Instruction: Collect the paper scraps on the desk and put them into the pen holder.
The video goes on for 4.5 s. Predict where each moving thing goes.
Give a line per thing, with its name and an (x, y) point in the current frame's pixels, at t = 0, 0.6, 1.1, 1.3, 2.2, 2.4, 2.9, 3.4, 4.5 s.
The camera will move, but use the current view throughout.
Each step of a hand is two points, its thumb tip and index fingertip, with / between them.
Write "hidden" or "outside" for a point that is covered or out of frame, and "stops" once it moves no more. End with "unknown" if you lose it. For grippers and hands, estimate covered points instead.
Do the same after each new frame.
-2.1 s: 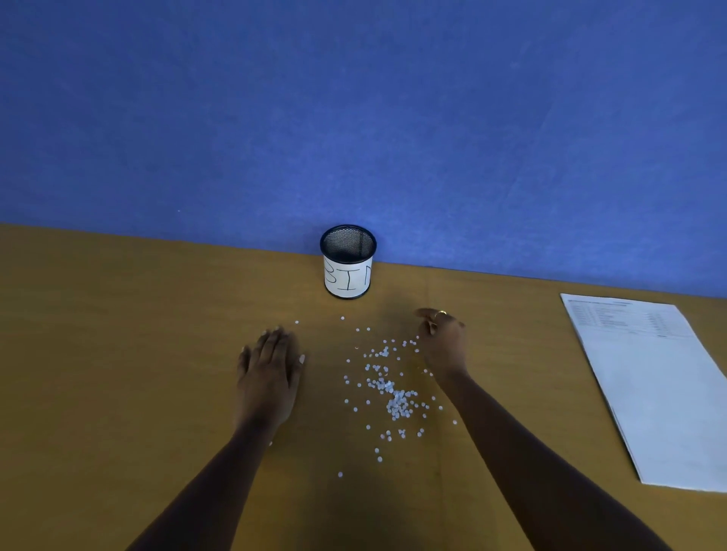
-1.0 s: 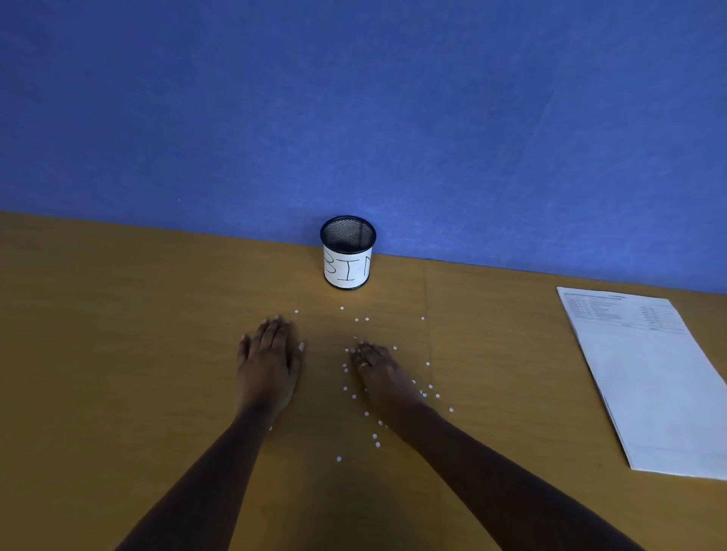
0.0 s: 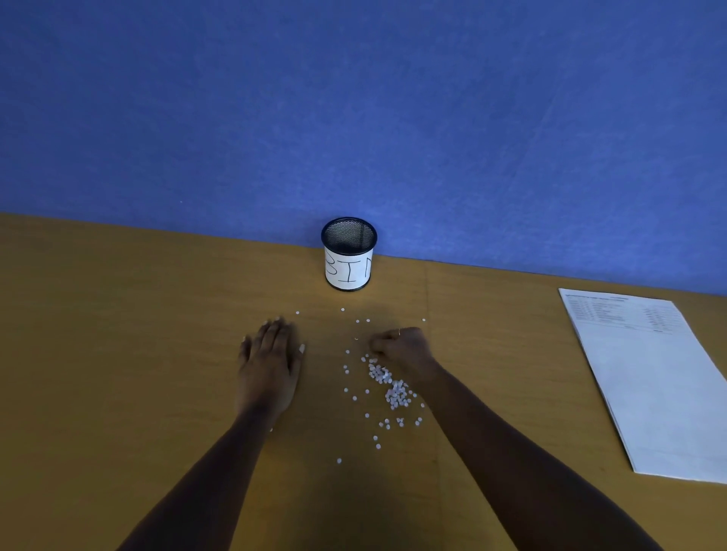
small white paper scraps: (392, 389) (392, 389) (392, 389) (392, 389) (392, 389) (388, 390) (382, 400) (387, 403) (397, 394)
right hand: (372, 348)/(370, 346) (361, 231)/(365, 229) (358, 235)/(354, 231) (363, 234)/(355, 231) (405, 327)/(433, 310) (373, 338)/(393, 315) (357, 377)/(346, 347) (388, 400)/(375, 398) (370, 328)/(372, 323)

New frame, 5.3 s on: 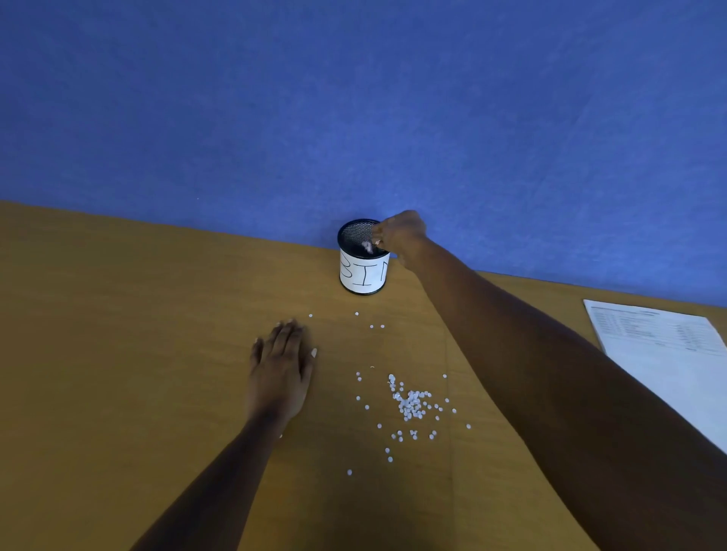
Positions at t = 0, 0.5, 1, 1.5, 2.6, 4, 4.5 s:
small white paper scraps: (411, 404) (411, 404) (411, 404) (392, 429) (411, 399) (415, 405) (411, 413)
left hand: (313, 348)/(299, 332) (313, 349)/(299, 330) (311, 348)/(299, 325) (278, 338)/(274, 322) (263, 348)/(263, 335) (268, 393)/(262, 366) (273, 392)/(263, 365)
right hand: (378, 232)/(376, 229) (374, 230)/(371, 224) (380, 278)/(369, 277) (340, 336)/(364, 306) (310, 407)/(298, 374) (343, 446)/(361, 415) (336, 546)/(330, 464)

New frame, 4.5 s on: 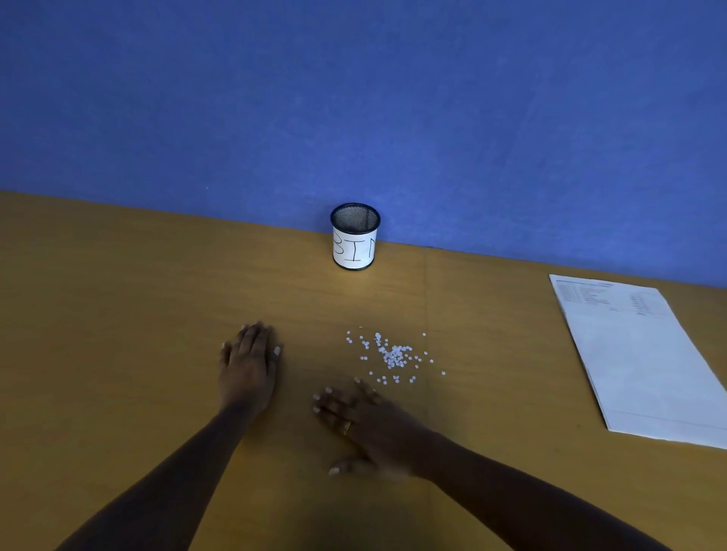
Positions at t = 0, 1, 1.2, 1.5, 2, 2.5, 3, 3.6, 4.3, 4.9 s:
left hand: (274, 347)/(265, 326) (308, 338)/(294, 312) (308, 334)/(293, 310) (309, 331)/(291, 308) stops
right hand: (329, 460)/(324, 403) (391, 383)/(383, 382) (392, 385)/(388, 400) (403, 352)/(390, 352) (388, 300)/(387, 297) (362, 214)/(368, 212) (364, 218)/(363, 219) (379, 210)/(375, 210) (431, 339)/(431, 324) (412, 362)/(421, 336)

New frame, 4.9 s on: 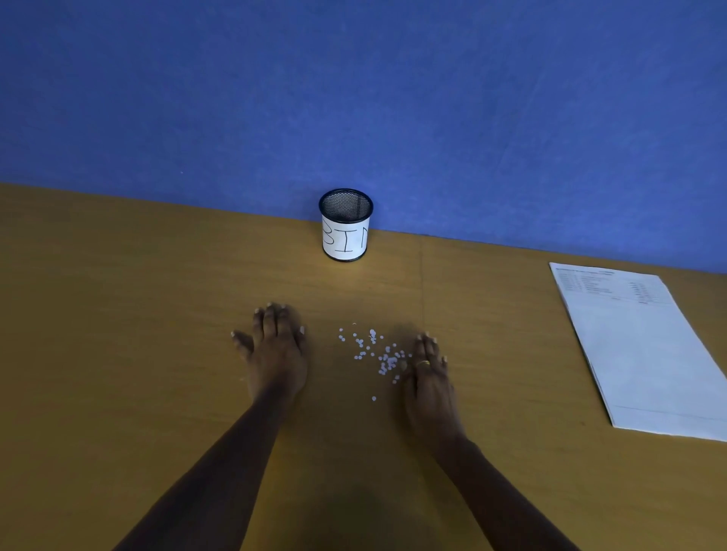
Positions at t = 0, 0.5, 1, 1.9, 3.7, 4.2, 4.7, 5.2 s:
small white paper scraps: (385, 357) (368, 344) (349, 337) (366, 361) stops
right hand: (410, 362)/(419, 332) (361, 360)/(391, 331) (365, 372)/(354, 351) (373, 350)/(364, 352) (345, 197)/(353, 193) (348, 204)/(349, 200) (359, 267)/(357, 258) (379, 346)/(361, 340)

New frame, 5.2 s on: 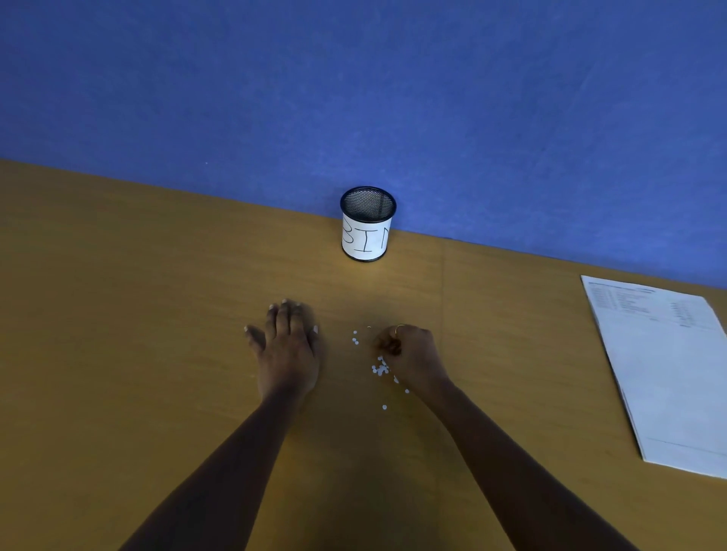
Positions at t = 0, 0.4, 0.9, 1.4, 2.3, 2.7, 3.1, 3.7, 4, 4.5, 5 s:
small white paper scraps: (382, 368) (385, 367) (380, 361) (367, 335) (368, 333) (364, 327) (372, 326) (368, 329) (366, 331) (373, 328) (373, 328)
right hand: (392, 352)/(375, 345) (400, 388)/(411, 365) (363, 381)/(386, 353) (359, 357)/(379, 338) (362, 343)/(384, 324) (354, 343)/(353, 339) (354, 351)/(369, 341) (368, 333)/(362, 308) (368, 334)/(372, 340) (376, 288)/(378, 283) (375, 206)/(374, 201)

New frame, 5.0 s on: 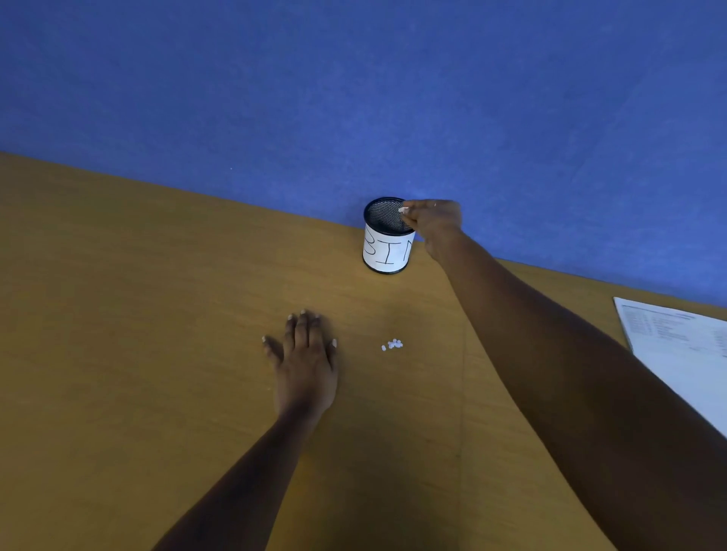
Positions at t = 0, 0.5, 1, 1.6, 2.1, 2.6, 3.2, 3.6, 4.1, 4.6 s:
small white paper scraps: (393, 344) (393, 344) (393, 344) (384, 345) (376, 346) (382, 354) stops
right hand: (399, 218)/(399, 213) (405, 207)/(399, 201) (407, 317)/(387, 316) (382, 356)/(383, 322) (380, 378)/(384, 390) (392, 346)/(382, 344) (400, 215)/(405, 212) (406, 213)/(398, 207) (408, 206)/(402, 204) (386, 339)/(367, 330)

